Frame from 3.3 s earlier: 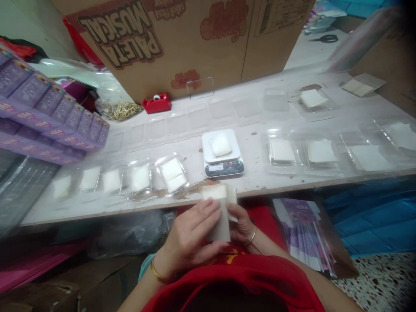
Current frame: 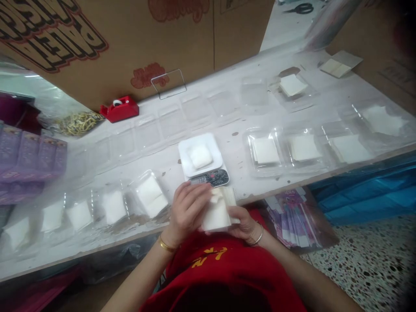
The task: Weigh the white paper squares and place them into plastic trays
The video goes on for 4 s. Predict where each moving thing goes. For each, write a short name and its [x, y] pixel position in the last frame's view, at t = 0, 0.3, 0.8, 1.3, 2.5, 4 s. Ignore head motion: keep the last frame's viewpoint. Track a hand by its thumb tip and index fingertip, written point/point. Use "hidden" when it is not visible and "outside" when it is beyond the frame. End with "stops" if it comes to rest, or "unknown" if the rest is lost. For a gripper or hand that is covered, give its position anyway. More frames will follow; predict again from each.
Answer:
thick stack of white paper squares: [219, 209] [221, 205] [226, 191] [241, 187] [238, 187] [238, 185]
left hand: [206, 202]/[214, 196] [207, 199]/[214, 195] [198, 164]/[203, 164] [195, 145]/[194, 136] [227, 179]/[239, 167] [229, 174]/[229, 178]
right hand: [223, 209]/[209, 204] [227, 206]/[214, 202] [236, 190]/[213, 183] [253, 187]/[229, 166] [245, 189]/[226, 180] [243, 187]/[226, 166]

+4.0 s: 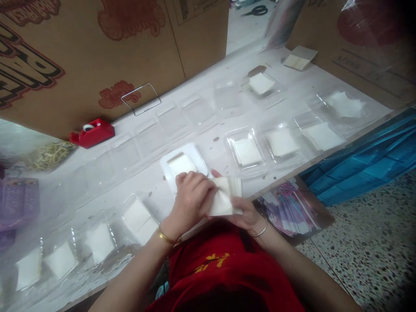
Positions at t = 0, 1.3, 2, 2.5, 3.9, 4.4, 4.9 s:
thick stack of white paper squares: [224, 197] [244, 191] [245, 200] [233, 208] [237, 203] [225, 212] [223, 214]
left hand: [213, 188]/[214, 191] [192, 206]/[202, 196] [193, 225]/[200, 226] [167, 174]/[171, 178] [158, 180]/[171, 171] [211, 218]/[213, 210] [210, 211]/[213, 215]
right hand: [228, 200]/[211, 177] [254, 194]/[235, 171] [256, 205]/[235, 178] [241, 212]/[223, 184] [247, 207]/[225, 181] unknown

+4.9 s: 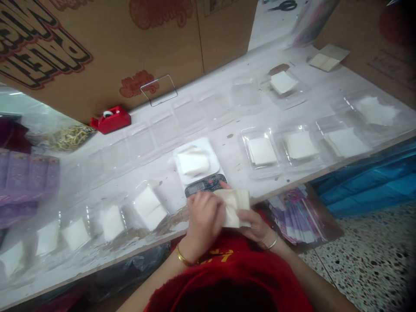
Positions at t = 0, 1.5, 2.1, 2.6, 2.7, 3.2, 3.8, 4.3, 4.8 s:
thick stack of white paper squares: [233, 208] [243, 215] [238, 201] [252, 196] [254, 196] [254, 198] [250, 199] [243, 201] [241, 223]
left hand: [221, 204]/[223, 208] [231, 210]/[232, 214] [190, 154]/[191, 159] [160, 167]/[163, 166] [162, 169]/[164, 167] [170, 166]/[170, 163] [192, 159]/[193, 165] [216, 193]/[217, 197] [218, 213]/[223, 208]
right hand: [235, 212]/[221, 189] [243, 220]/[226, 199] [245, 204]/[227, 179] [261, 198]/[244, 173] [264, 199]/[245, 172] [264, 201]/[246, 174] [261, 201]/[238, 176] [250, 205]/[228, 190] [251, 228]/[220, 211]

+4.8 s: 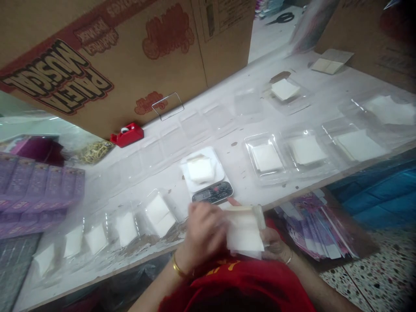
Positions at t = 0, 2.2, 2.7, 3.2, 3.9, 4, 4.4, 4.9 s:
thick stack of white paper squares: [246, 231] hidden hidden [294, 172] [247, 208] [242, 211] [233, 213] [233, 207]
small stack of white paper squares: [200, 169] [247, 96] stops
left hand: [222, 220]/[226, 216] [239, 90]/[240, 88] [244, 66]/[243, 68] [273, 107]/[275, 98] [235, 202]/[244, 186] [229, 204]/[240, 191] [221, 204]/[226, 203] [220, 198]/[224, 196]

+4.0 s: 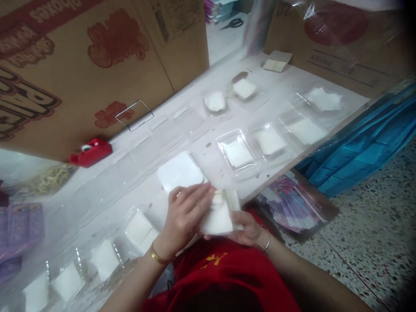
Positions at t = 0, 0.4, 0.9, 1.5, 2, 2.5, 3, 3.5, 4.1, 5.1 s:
thick stack of white paper squares: [220, 213] [212, 218] [212, 211] [219, 203] [228, 210] [233, 214] [222, 210] [219, 206] [224, 207] [221, 210]
small stack of white paper squares: hidden hidden [205, 201] [182, 177] [175, 176] stops
left hand: [206, 210]/[214, 194] [198, 211]/[204, 209] [198, 205]/[202, 202] [177, 168]/[176, 166] [219, 204]/[222, 190] [220, 211]/[225, 201] [205, 205]/[212, 204] [174, 171]/[174, 170] [153, 174]/[155, 173] [176, 174]/[178, 179]
right hand: [229, 216]/[208, 209] [221, 220]/[202, 209] [218, 213]/[200, 199] [225, 206]/[208, 185] [234, 211]/[218, 202] [235, 215]/[222, 202] [225, 212]/[211, 201] [223, 209]/[209, 188] [228, 210]/[215, 183] [224, 211]/[208, 191]

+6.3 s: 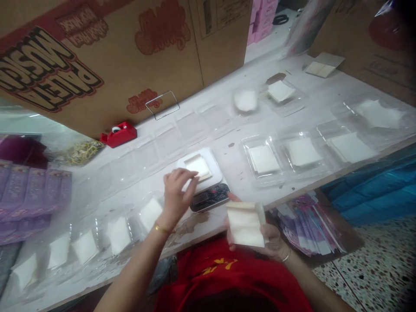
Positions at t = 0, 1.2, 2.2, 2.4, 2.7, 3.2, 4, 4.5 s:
thick stack of white paper squares: [246, 224] [248, 230] [247, 221] [248, 216] [253, 199] [248, 187] [246, 222] [240, 220]
small stack of white paper squares: [198, 167] [198, 167] [200, 171] [203, 151] [212, 116] [212, 112] stops
left hand: [198, 179]/[200, 178] [250, 248]/[255, 247] [194, 167]/[192, 168] [196, 146]/[194, 147] [209, 109]/[207, 109] [240, 172]/[251, 160] [230, 218]/[242, 206] [225, 210]/[234, 205]

